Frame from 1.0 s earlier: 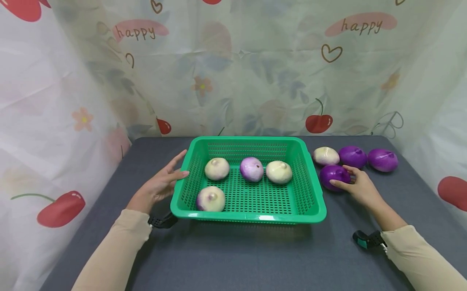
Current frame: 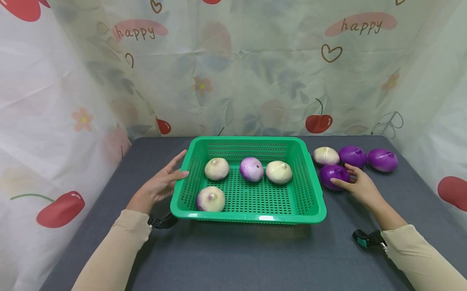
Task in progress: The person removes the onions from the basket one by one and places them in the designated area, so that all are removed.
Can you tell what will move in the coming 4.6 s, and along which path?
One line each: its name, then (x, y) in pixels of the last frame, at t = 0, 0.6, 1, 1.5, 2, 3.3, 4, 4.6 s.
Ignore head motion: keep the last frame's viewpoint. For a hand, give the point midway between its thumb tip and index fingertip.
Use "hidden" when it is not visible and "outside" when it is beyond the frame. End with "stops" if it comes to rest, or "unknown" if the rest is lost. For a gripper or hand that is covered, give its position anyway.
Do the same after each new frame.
purple onion with pale base: (251, 169) (251, 169) (251, 169) (251, 169) (251, 169) (243, 172) (288, 116) (354, 122)
right hand: (334, 170) (338, 156) (327, 112) (268, 117) (246, 145) (238, 169) (287, 112) (352, 119)

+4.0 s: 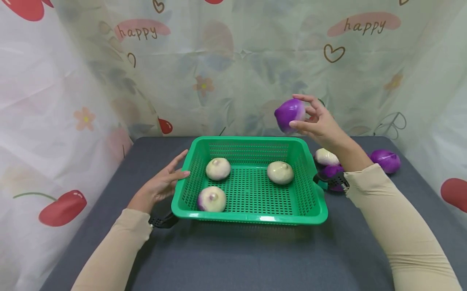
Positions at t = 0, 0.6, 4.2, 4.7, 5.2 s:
purple onion with pale base: (290, 116) (356, 122) hidden (366, 180) (367, 180)
right hand: (290, 112) (355, 120) unknown

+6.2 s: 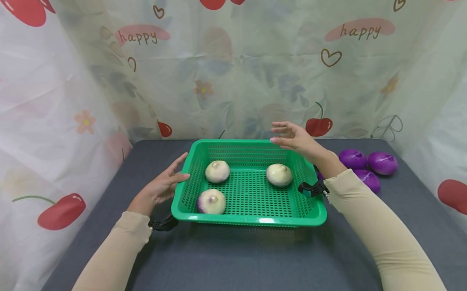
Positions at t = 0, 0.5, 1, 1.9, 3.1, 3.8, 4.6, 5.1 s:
cream white onion: (279, 175) (279, 175) (265, 177) (261, 168) (373, 137) (395, 172) (394, 184) (394, 185)
right hand: (271, 133) (264, 157) (260, 175) (256, 167) (365, 135) (389, 165) (390, 179) unknown

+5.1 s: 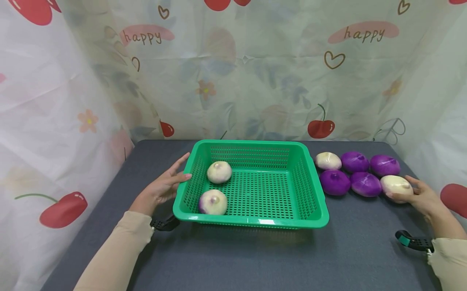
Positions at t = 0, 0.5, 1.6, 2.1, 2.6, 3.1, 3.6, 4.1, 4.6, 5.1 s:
white onion with purple patch: (213, 202) (213, 202) (213, 202) (213, 202) (213, 202) (213, 202) (214, 204) (218, 180) (291, 125) (352, 158)

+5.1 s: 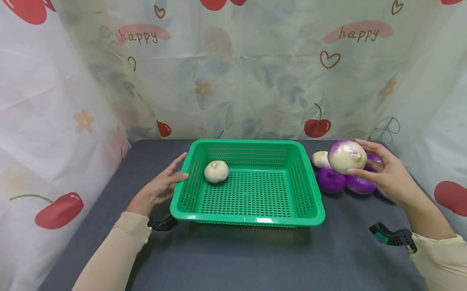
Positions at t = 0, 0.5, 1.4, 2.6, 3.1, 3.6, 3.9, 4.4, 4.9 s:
white onion with purple patch: (347, 157) (338, 202) (338, 208) stops
right hand: (346, 156) (338, 195) (338, 201) (340, 195) (332, 137) (267, 121) (236, 137) (216, 155) (214, 166)

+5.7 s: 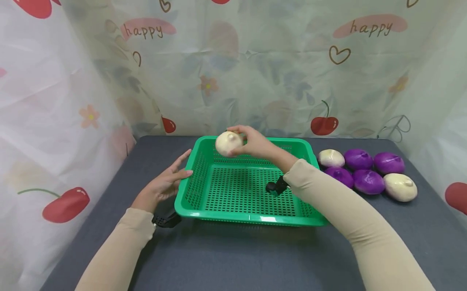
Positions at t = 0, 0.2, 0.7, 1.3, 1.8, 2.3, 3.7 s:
cream white onion: (229, 144) (248, 128) (341, 124) (384, 186) (381, 207) (378, 210) (375, 207)
right hand: (228, 142) (246, 128) (337, 124) (377, 179) (377, 199) (374, 201) (372, 199)

